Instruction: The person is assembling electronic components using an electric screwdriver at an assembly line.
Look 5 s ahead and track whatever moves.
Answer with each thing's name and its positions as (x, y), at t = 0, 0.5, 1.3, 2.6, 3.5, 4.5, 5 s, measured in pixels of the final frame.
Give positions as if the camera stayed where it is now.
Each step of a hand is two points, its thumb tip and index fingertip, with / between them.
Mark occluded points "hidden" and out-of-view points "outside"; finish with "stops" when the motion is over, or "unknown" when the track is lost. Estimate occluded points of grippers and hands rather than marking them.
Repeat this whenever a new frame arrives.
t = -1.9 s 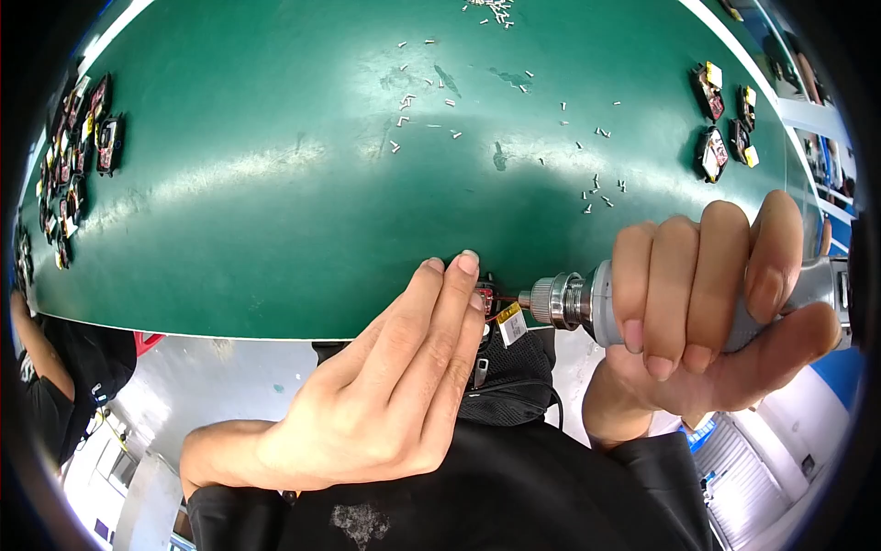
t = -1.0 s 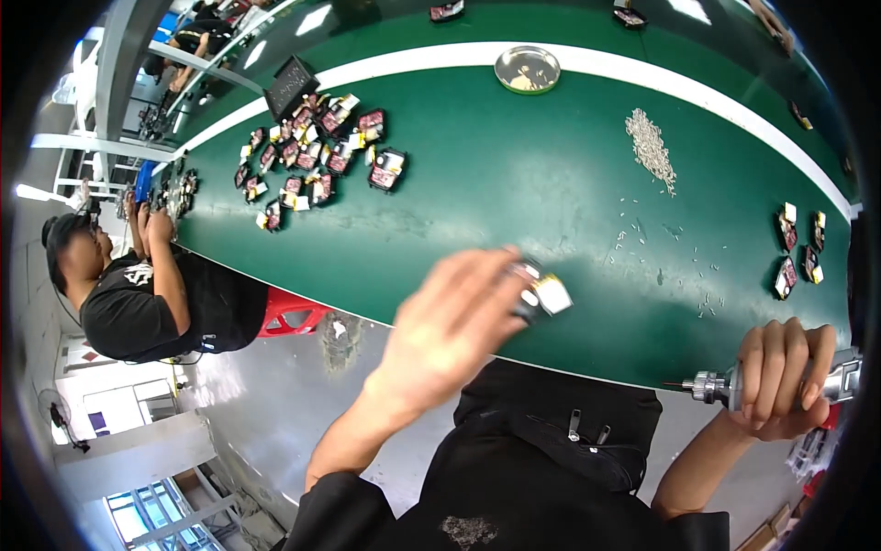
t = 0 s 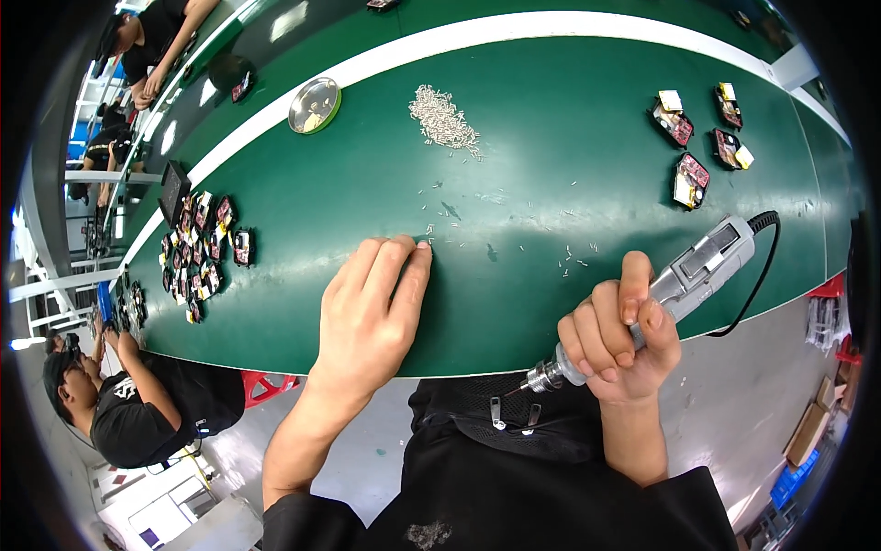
grey electric screwdriver: (654, 306) (653, 307) (643, 361) (646, 325) (629, 309) (561, 372) (556, 382)
black electronic module with battery: hidden hidden hidden hidden (204, 133) (438, 317) (488, 342)
small silver screw: hidden (421, 251) (469, 366) (485, 353) (469, 363) (426, 434) (446, 396)
left hand: (411, 264)/(423, 248) (406, 261)/(414, 248) (466, 368)/(469, 357) (423, 349)/(443, 311) (211, 127)/(200, 127) (422, 332)/(425, 303) (468, 367)/(469, 338)
right hand: (652, 305)/(636, 313) (660, 305)/(638, 316) (734, 317)/(699, 335) (740, 286)/(697, 304) (648, 293)/(628, 303) (549, 368)/(547, 369) (516, 382)/(513, 385)

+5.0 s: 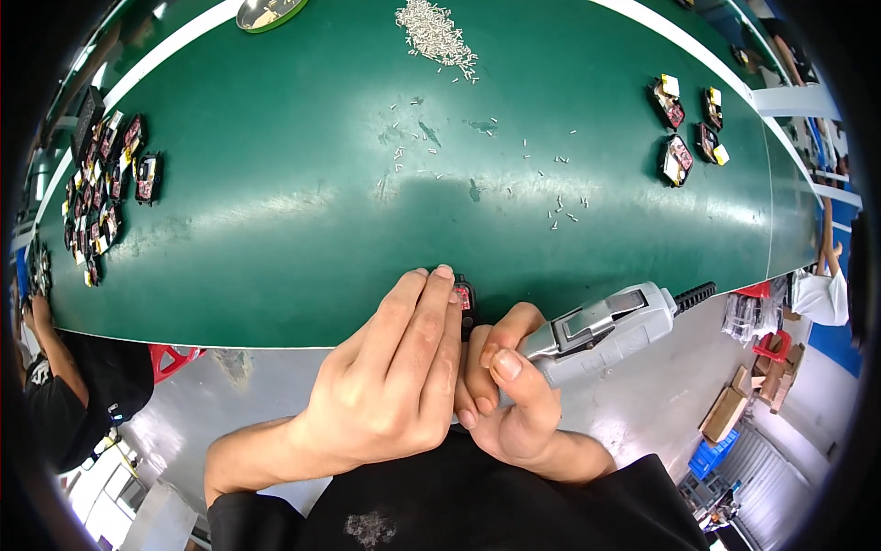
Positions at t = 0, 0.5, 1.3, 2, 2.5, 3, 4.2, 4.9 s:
grey electric screwdriver: (557, 351) (657, 290) (618, 266) (641, 299) (645, 308) (630, 309) (623, 272) (616, 330)
small silver screw: (431, 376) (471, 309) (455, 290) hidden hidden hidden hidden hidden
left hand: (432, 334)/(440, 298) (422, 341)/(440, 303) (435, 340)/(440, 300) (450, 350)/(445, 304) (438, 348)/(444, 302) (432, 345)/(448, 300) (465, 347)/(446, 301) (441, 340)/(434, 300)
right hand: (511, 352)/(500, 355) (803, 316)/(717, 280) (772, 241)/(676, 232) (784, 307)/(717, 298) (775, 283)/(720, 291) (768, 274)/(709, 283) (762, 230)/(692, 244) (605, 393)/(599, 308)

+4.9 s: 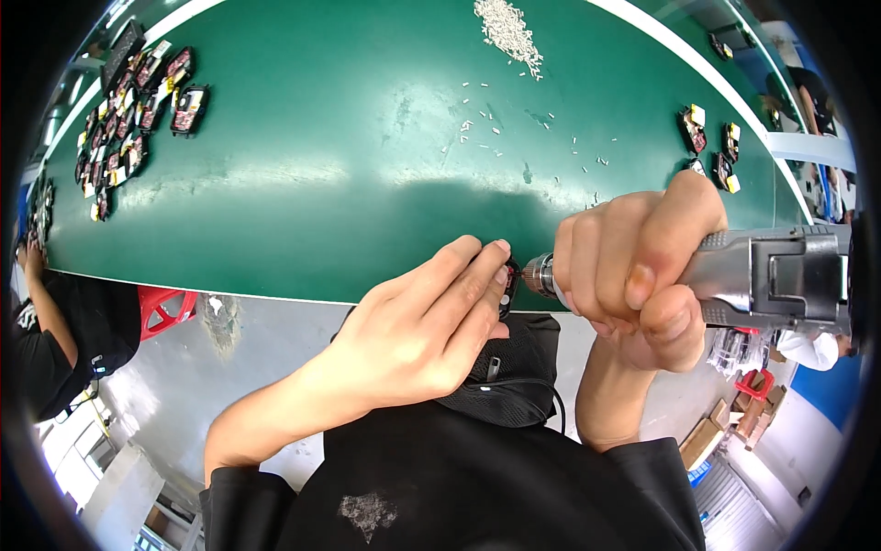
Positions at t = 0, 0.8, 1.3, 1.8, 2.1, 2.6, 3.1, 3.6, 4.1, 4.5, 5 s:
grey electric screwdriver: (681, 278) (673, 266) (684, 260) (692, 266) (706, 291) (710, 308) (711, 312) (706, 283) (637, 257) (689, 224) (676, 256)
black electronic module with battery: hidden hidden hidden hidden hidden hidden hidden hidden hidden (141, 23) outside
small silver screw: hidden hidden hidden hidden (483, 273) (515, 317) (564, 299) (541, 287) (462, 291) (474, 284) (493, 272)
left hand: (482, 312)/(484, 272) (161, 140)/(146, 103) (419, 168)/(450, 144) (409, 226)/(408, 228) (465, 260)/(482, 255) (505, 294)/(516, 317) (524, 294)/(521, 313) (497, 266)/(494, 209) (137, 38)/(124, 28) (148, 18)/(127, 30) outside
right hand: (683, 315)/(661, 270) (684, 271)/(656, 270) (688, 260)/(662, 268) (697, 269)/(670, 276) (748, 277)/(734, 277) (784, 299)/(765, 296) (786, 311)/(766, 309) (777, 266)/(759, 265) (661, 233)/(639, 239) (662, 230)/(639, 240) (685, 240)/(657, 251)

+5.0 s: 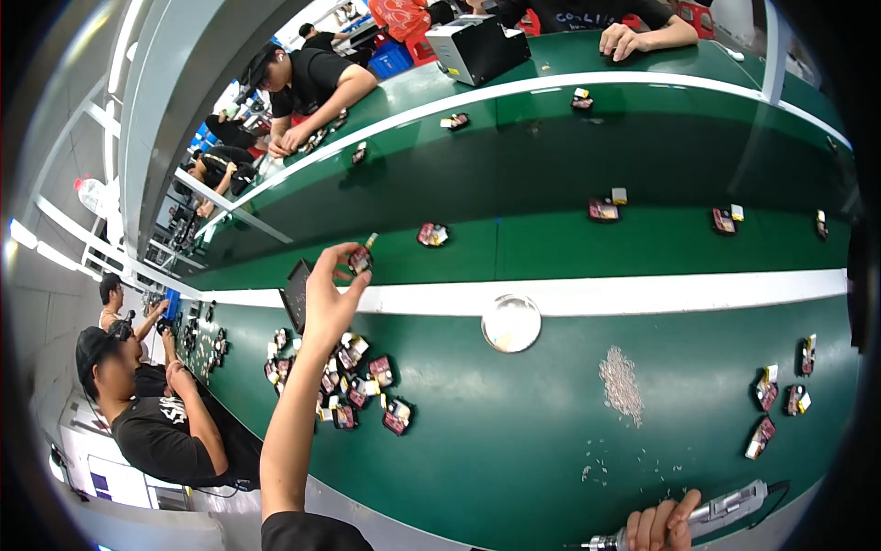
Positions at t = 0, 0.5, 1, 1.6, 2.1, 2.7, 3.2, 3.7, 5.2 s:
grey electric screwdriver: (684, 526) (660, 540) outside outside (667, 538) (635, 548) outside (692, 521) (693, 550)
black electronic module with battery: (361, 259) (524, 508) (560, 512) (579, 529) (587, 533) (588, 534) (576, 544) hidden hidden
small silver screw: (566, 545) outside outside outside (585, 535) hidden hidden hidden hidden
left hand: (364, 276)/(356, 247) (511, 527)/(531, 503) (544, 514)/(555, 501) (555, 549)/(563, 528) (556, 540)/(572, 528) (559, 540)/(571, 529) outside/(568, 540) (406, 440)/(396, 414) (561, 550)/outside
right hand: (689, 519)/(677, 520) (667, 531)/(661, 530) outside outside outside/(691, 542) outside/(650, 545) outside (704, 514)/(691, 513) (752, 525)/(730, 537)

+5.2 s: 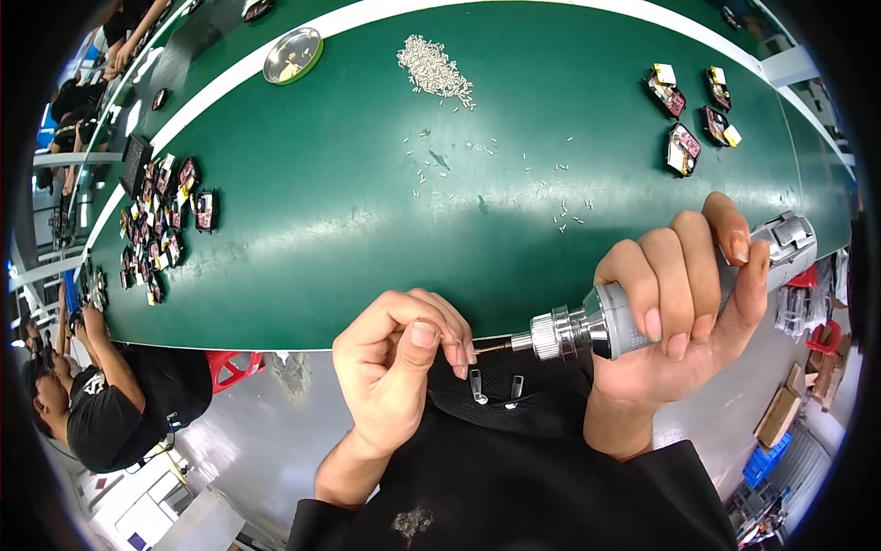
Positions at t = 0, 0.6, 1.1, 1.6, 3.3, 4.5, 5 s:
grey electric screwdriver: (674, 296) (662, 301) (670, 302) (660, 265) (552, 332) (613, 279) (572, 249)
black electronic module with battery: hidden hidden hidden hidden (417, 264) (473, 309) (475, 306)
small silver screw: (440, 335) (463, 345) (491, 331) (479, 304) (401, 401) (461, 307) (451, 286)
left hand: (429, 324)/(443, 339) (445, 324)/(463, 353) (488, 316)/(484, 338) (275, 246)/(308, 230) (397, 281)/(402, 246) (436, 331)/(447, 296) (440, 323)/(447, 296)
right hand: (765, 239)/(737, 255) (761, 248)/(731, 263) (767, 265)/(734, 274) (729, 208)/(706, 215) (535, 335)/(533, 334) (738, 255)/(676, 254) (682, 199)/(613, 209)

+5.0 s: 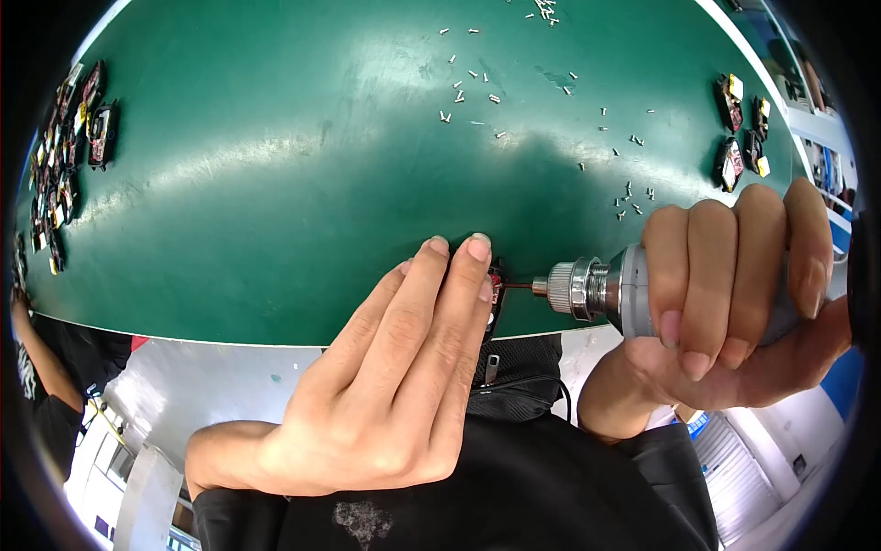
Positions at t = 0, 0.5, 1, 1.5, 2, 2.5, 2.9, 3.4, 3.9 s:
grey electric screwdriver: (716, 289) (718, 337) (780, 355) (719, 323) (715, 307) (715, 312) (756, 363) (744, 361) (745, 351)
small silver screw: hidden hidden hidden hidden hidden hidden (513, 380) (505, 394) (560, 368)
left hand: (435, 309)/(456, 277) (439, 322)/(463, 281) (418, 336)/(448, 291) (113, 184)/(72, 146) (399, 145)/(435, 101) (389, 161)/(398, 161) (498, 381)/(493, 380) (500, 397)/(509, 391) (513, 336)/(511, 341)

